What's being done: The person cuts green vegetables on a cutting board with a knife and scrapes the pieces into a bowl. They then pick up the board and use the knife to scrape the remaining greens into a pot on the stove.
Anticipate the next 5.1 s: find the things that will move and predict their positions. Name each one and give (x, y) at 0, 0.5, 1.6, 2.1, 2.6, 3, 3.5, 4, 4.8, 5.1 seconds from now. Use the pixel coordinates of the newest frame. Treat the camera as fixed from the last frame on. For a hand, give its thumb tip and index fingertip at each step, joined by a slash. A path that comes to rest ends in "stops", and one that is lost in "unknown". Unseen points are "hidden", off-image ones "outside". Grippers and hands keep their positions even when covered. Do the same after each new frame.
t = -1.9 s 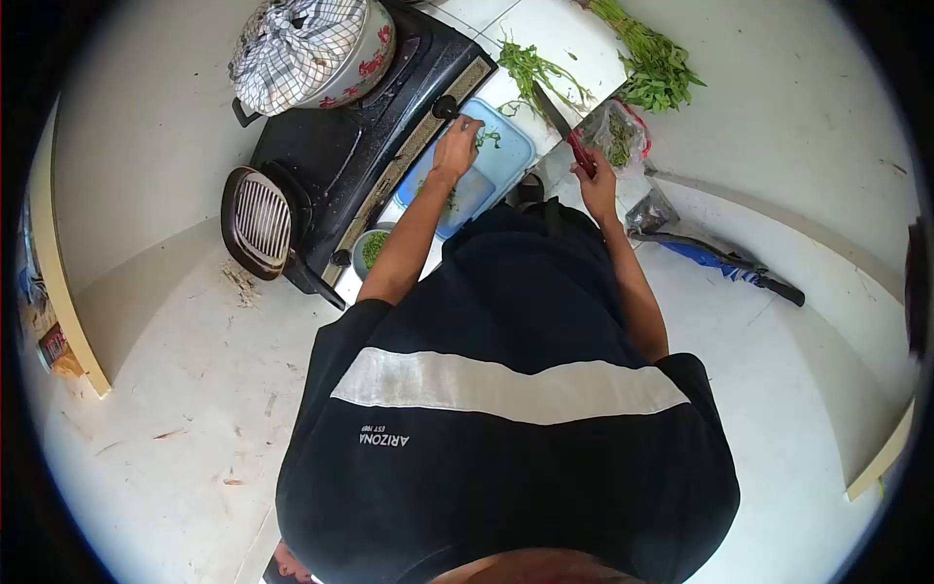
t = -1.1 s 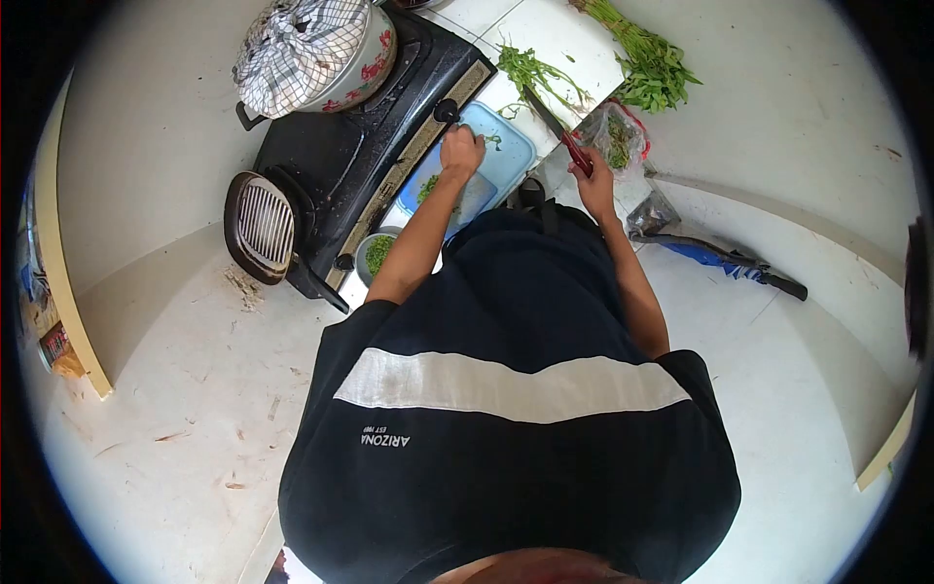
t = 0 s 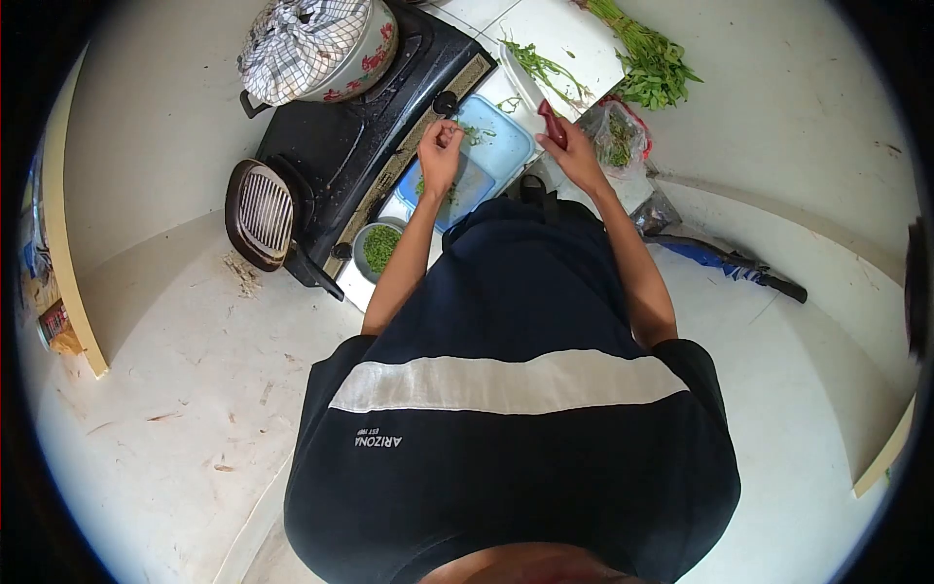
red-handled kitchen knife: (534, 95) (472, 90) (501, 88) (485, 92) (500, 82) (485, 91) (504, 92) (528, 98) (499, 98) (495, 89)
small bunch of green sprigs: (468, 131) (465, 127) (460, 145) (475, 146) (469, 146) (477, 148) (481, 148) (488, 135) stops
left hand: (459, 130)/(457, 128) (458, 123)/(460, 125) (455, 139)/(459, 139) (480, 145)/(482, 144) (468, 144)/(469, 142) (487, 152)/(484, 147) (492, 149)/(489, 144) (484, 133)/(489, 130) stops
right hand: (539, 136)/(550, 131) (479, 142)/(484, 123) (510, 130)/(516, 121) (489, 145)/(494, 132) (498, 133)/(506, 123) (491, 141)/(497, 128) (505, 141)/(513, 132) (527, 147)/(535, 139) (506, 144)/(513, 135) (501, 137)/(509, 125)

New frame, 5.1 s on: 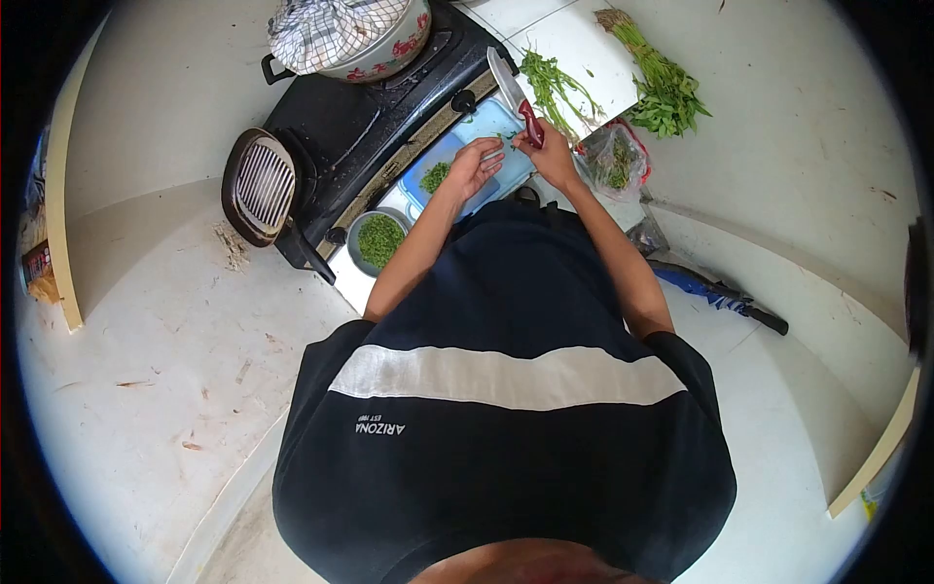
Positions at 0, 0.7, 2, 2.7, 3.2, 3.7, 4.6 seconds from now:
red-handled kitchen knife: (517, 95) (508, 94) (513, 95) (509, 99) (504, 104) (515, 108) (525, 122)
small bunch of green sprigs: (504, 143) (501, 145) (504, 144) (506, 145) (507, 150) (509, 167) (524, 175)
left hand: (495, 141)/(500, 140) (499, 141)/(504, 144) (498, 142)/(500, 144) (501, 145)/(505, 146) (513, 155)/(516, 148) (508, 158)/(508, 157) (522, 174)/(522, 174)
right hand: (516, 142)/(524, 132) (512, 139)/(518, 129) (517, 140)/(523, 130) (517, 144)/(521, 130) (516, 147)/(521, 135) (521, 154)/(528, 145) (529, 170)/(533, 157)

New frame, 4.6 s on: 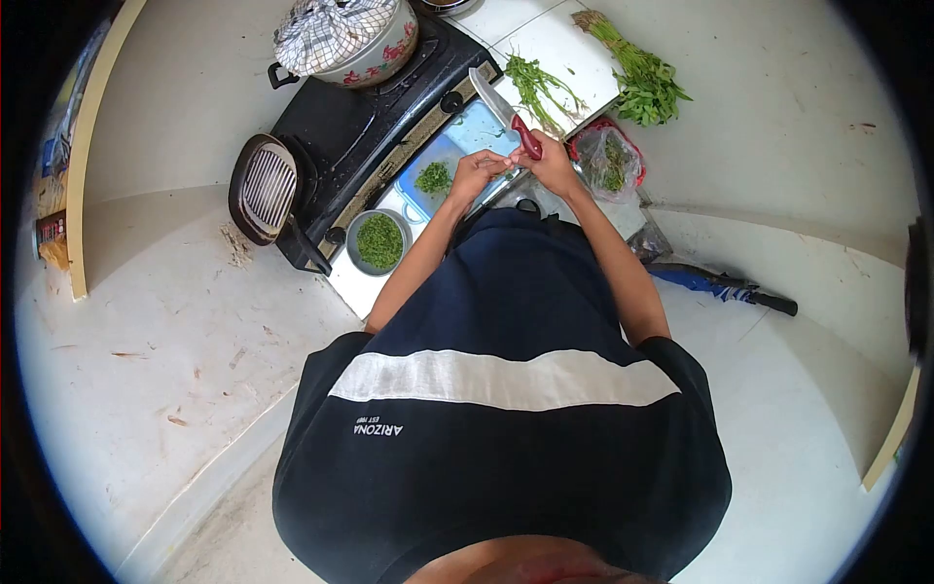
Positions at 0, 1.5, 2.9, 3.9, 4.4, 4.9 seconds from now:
red-handled kitchen knife: (506, 112) (457, 198) (456, 205) (454, 200) stops
small bunch of green sprigs: (509, 164) (440, 235) (437, 212) stops
left hand: (508, 163)/(508, 164) (435, 237)/(434, 233) (439, 219)/(437, 212) stops
right hand: (513, 158)/(517, 146) (487, 194)/(482, 186) (476, 212)/(486, 203) (473, 209)/(486, 199) (469, 217)/(482, 207) (466, 209)/(477, 197)

